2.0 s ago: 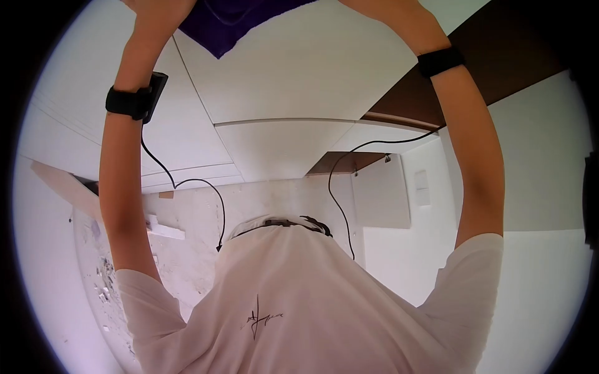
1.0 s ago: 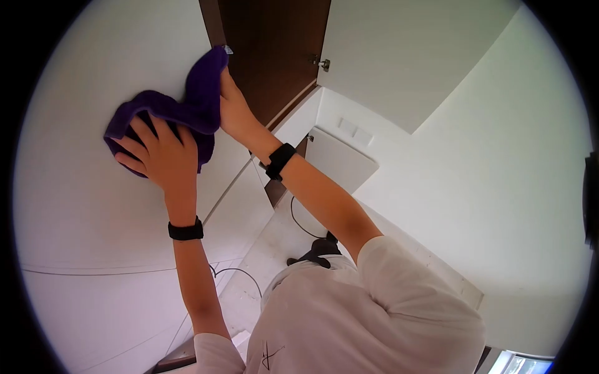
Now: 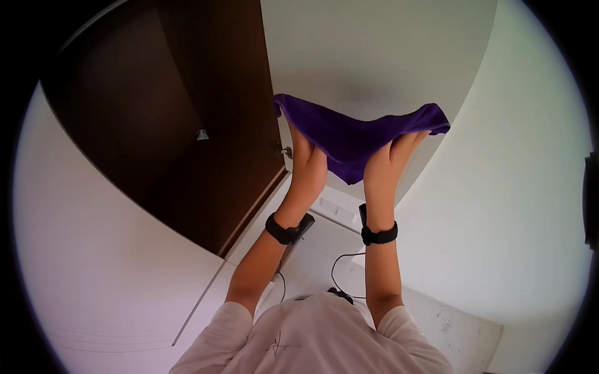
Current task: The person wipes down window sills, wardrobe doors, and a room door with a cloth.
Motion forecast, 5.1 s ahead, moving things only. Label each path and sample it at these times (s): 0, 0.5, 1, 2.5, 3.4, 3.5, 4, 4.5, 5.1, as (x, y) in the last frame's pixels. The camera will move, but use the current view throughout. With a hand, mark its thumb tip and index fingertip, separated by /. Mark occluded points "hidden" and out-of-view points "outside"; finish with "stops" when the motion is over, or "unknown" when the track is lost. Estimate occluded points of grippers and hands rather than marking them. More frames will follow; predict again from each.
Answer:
purple cloth: (354, 138) (395, 100) (416, 97) (434, 132) (340, 175) (340, 167) (351, 199) (392, 206) (434, 273)
left hand: (323, 128)/(302, 101) (364, 74)/(339, 44) (412, 53)/(427, 26) (415, 115)/(422, 87) (334, 164)/(308, 140) (336, 161)/(305, 135) (350, 198)/(336, 169) (392, 206)/(395, 182) (433, 276)/(437, 266)
right hand: (385, 123)/(414, 104) (433, 110)/(460, 102) (453, 115)/(477, 96) (455, 124)/(475, 115) (359, 181)/(361, 166) (360, 170)/(362, 153) (359, 204)/(365, 194) (384, 211)/(400, 211) (427, 275)/(427, 271)

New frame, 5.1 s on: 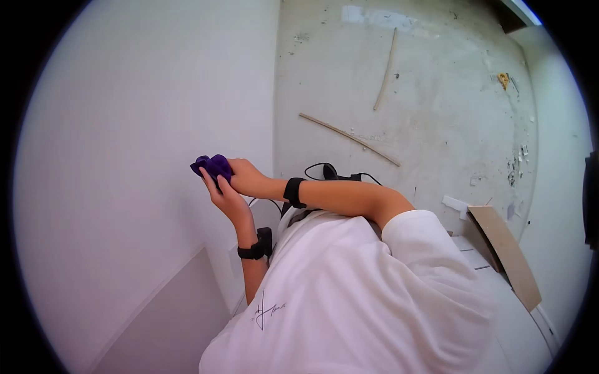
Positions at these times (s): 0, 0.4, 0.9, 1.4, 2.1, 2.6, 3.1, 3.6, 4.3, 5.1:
purple cloth: (213, 168) (250, 72) outside outside hidden hidden hidden hidden hidden hidden
left hand: (217, 177)/(202, 167) (244, 60)/(243, 52) outside outside unknown
right hand: (221, 179)/(216, 177) (258, 71)/(250, 68) outside outside unknown

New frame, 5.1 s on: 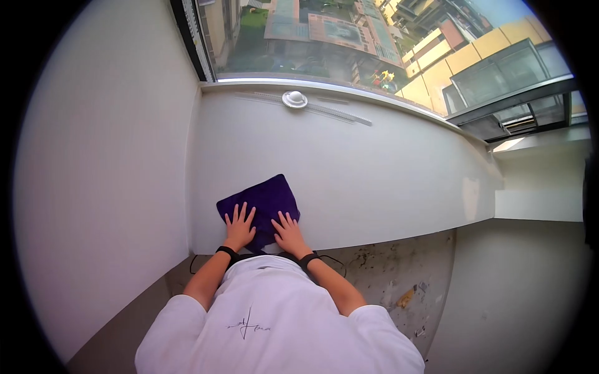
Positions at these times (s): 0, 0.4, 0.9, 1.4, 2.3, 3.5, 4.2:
purple cloth: (262, 208) (269, 196) (269, 215) (272, 202) (262, 220) (268, 201) (259, 148)
left hand: (254, 228)/(254, 207) (260, 200)/(262, 181) (258, 238)/(261, 217) (270, 219)/(269, 201) (261, 229)/(257, 211) (262, 203)/(257, 185) (256, 158)/(246, 136)
right hand: (276, 234)/(272, 219) (288, 205)/(286, 194) (288, 242)/(280, 230) (279, 227)/(279, 215) (290, 224)/(295, 219) (279, 220)/(282, 203) (269, 163)/(274, 143)

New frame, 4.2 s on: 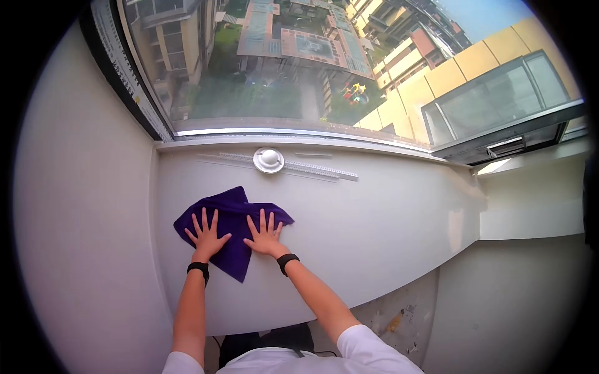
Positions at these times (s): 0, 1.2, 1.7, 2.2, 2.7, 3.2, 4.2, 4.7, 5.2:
purple cloth: (232, 224) (203, 207) (198, 198) (237, 295) (242, 306) (248, 317) (249, 314) (250, 313) (250, 303)
left hand: (230, 238)/(215, 211) (202, 214)/(186, 189) (202, 208)/(188, 187) (230, 313)/(219, 290) (229, 346)/(226, 342) (232, 345)/(232, 344) (238, 341)/(234, 336) (234, 338)/(230, 336) (236, 357)/(229, 353)
right hand: (245, 242)/(248, 216) (213, 225)/(214, 198) (207, 218)/(204, 193) (260, 323)/(253, 305) unknown

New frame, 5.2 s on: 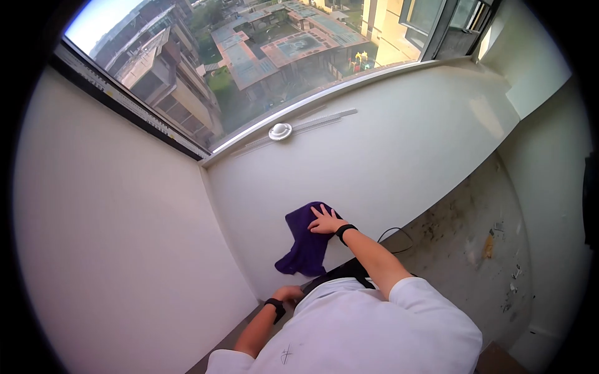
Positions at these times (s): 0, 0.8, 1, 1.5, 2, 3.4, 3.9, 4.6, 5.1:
purple cloth: (307, 241) (339, 216) (343, 213) (353, 214) (362, 200) (292, 156) (298, 196) (293, 239) (308, 241)
left hand: (308, 299)/(304, 300) (336, 294)/(332, 295) (346, 291)/(344, 292) (361, 235)/(352, 224) (363, 213)/(354, 200) (303, 164)/(279, 153) (301, 217)/(283, 198) (302, 264)/(282, 246) (297, 252)/(288, 237)
right hand: (312, 232)/(309, 230) (364, 215)/(354, 206) (363, 208)/(353, 201) (385, 225)/(371, 218) (378, 208)/(368, 195) (302, 158)/(295, 146) (324, 214)/(314, 199) (318, 261)/(307, 239) (323, 242)/(319, 229)

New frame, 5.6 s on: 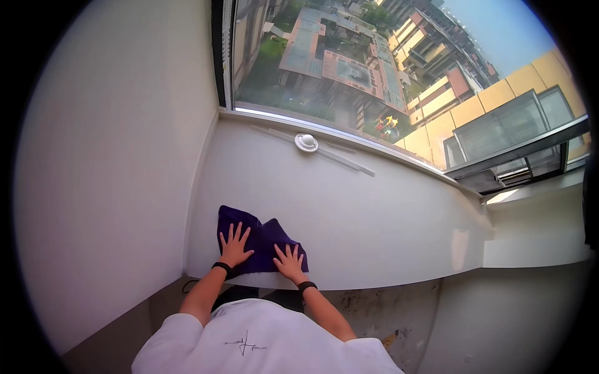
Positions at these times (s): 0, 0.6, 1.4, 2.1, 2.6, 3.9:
purple cloth: (260, 245) (286, 255) (321, 268) (365, 275) (402, 277) (434, 269)

